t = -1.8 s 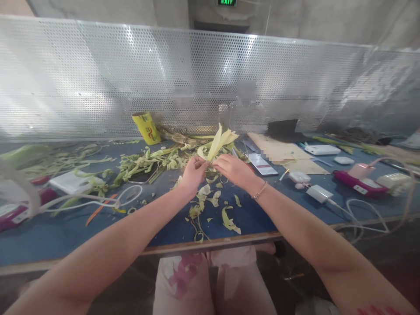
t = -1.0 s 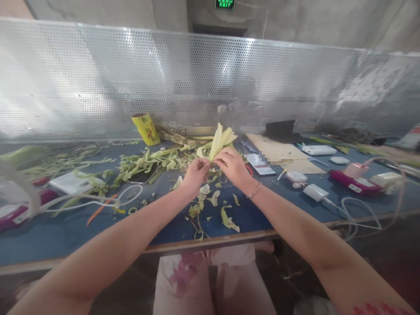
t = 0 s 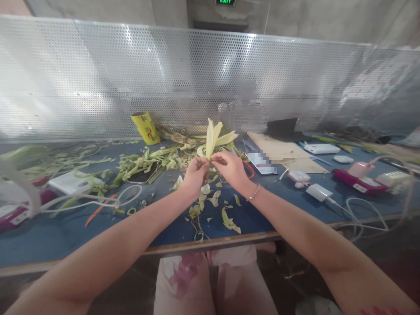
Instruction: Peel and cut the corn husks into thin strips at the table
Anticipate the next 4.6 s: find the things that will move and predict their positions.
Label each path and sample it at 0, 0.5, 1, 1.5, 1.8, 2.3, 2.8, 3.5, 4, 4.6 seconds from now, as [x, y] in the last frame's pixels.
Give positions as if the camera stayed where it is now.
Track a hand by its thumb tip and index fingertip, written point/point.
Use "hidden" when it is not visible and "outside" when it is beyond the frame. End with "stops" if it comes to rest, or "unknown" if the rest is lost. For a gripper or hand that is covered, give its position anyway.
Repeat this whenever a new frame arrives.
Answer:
pale green corn husk piece: [213, 138] [211, 141] [215, 138] [215, 140] [214, 144] [218, 147] [211, 148] [209, 145] [208, 135] [219, 138]

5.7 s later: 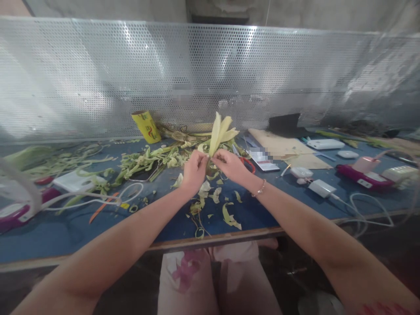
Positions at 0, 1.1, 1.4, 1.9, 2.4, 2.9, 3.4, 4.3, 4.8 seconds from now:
pale green corn husk piece: [217, 135] [226, 140] [226, 139] [226, 140] [232, 154] [227, 147] [229, 152] [208, 133] [214, 136]
left hand: [209, 158]/[206, 161] [204, 155]/[201, 160] [202, 154]/[200, 159] [201, 153]/[200, 159] [201, 166]/[204, 166] [203, 157]/[201, 162] [199, 156]/[200, 160] unknown
right hand: [212, 159]/[217, 163] [210, 166]/[212, 169] [211, 163]/[211, 166] [214, 162]/[213, 164] [211, 169]/[211, 173] [210, 169]/[209, 171] [210, 169]/[211, 175] [213, 164]/[209, 166] [210, 165]/[207, 170]

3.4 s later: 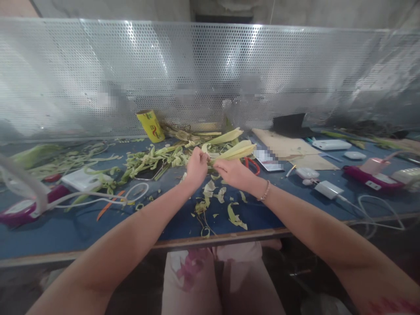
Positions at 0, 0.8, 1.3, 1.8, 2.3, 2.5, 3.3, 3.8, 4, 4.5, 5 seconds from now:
pale green corn husk piece: [235, 151] [214, 132] [220, 136] [221, 136] [223, 129] [226, 133] [225, 138] [206, 134] [208, 133] [212, 133] [227, 141]
right hand: [216, 169]/[216, 174] [219, 164]/[214, 165] [216, 164]/[213, 169] [216, 166]/[211, 168] [220, 159]/[214, 162] [218, 161]/[212, 164] [216, 166]/[210, 170] [241, 158]/[248, 162] [239, 164]/[245, 164] [239, 167]/[243, 161] [219, 162]/[219, 166]

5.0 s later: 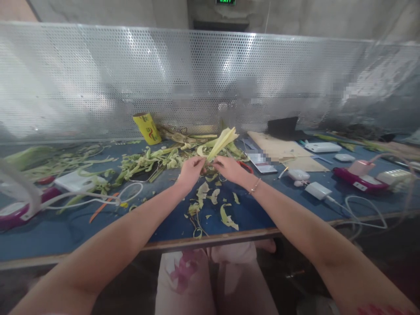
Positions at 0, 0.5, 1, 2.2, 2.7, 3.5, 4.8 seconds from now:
pale green corn husk piece: [220, 144] [225, 156] [226, 157] [230, 151] [227, 149] [225, 148] [211, 170]

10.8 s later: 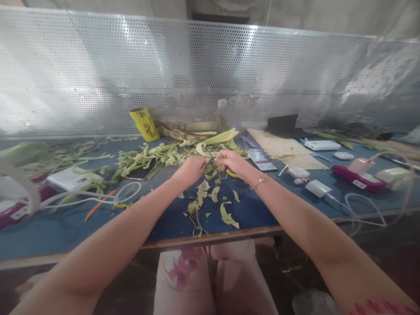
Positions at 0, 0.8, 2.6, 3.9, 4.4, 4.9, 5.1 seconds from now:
pale green corn husk piece: [210, 167] [208, 169] [192, 143] [166, 140] [153, 142] [157, 142] [159, 142]
scissors with red and yellow handles: [234, 170] [234, 170] hidden [216, 155] [216, 161] stops
left hand: [202, 166]/[205, 169] [200, 170]/[202, 172] [213, 164]/[209, 163] [192, 148]/[191, 153] [180, 143]/[181, 152] unknown

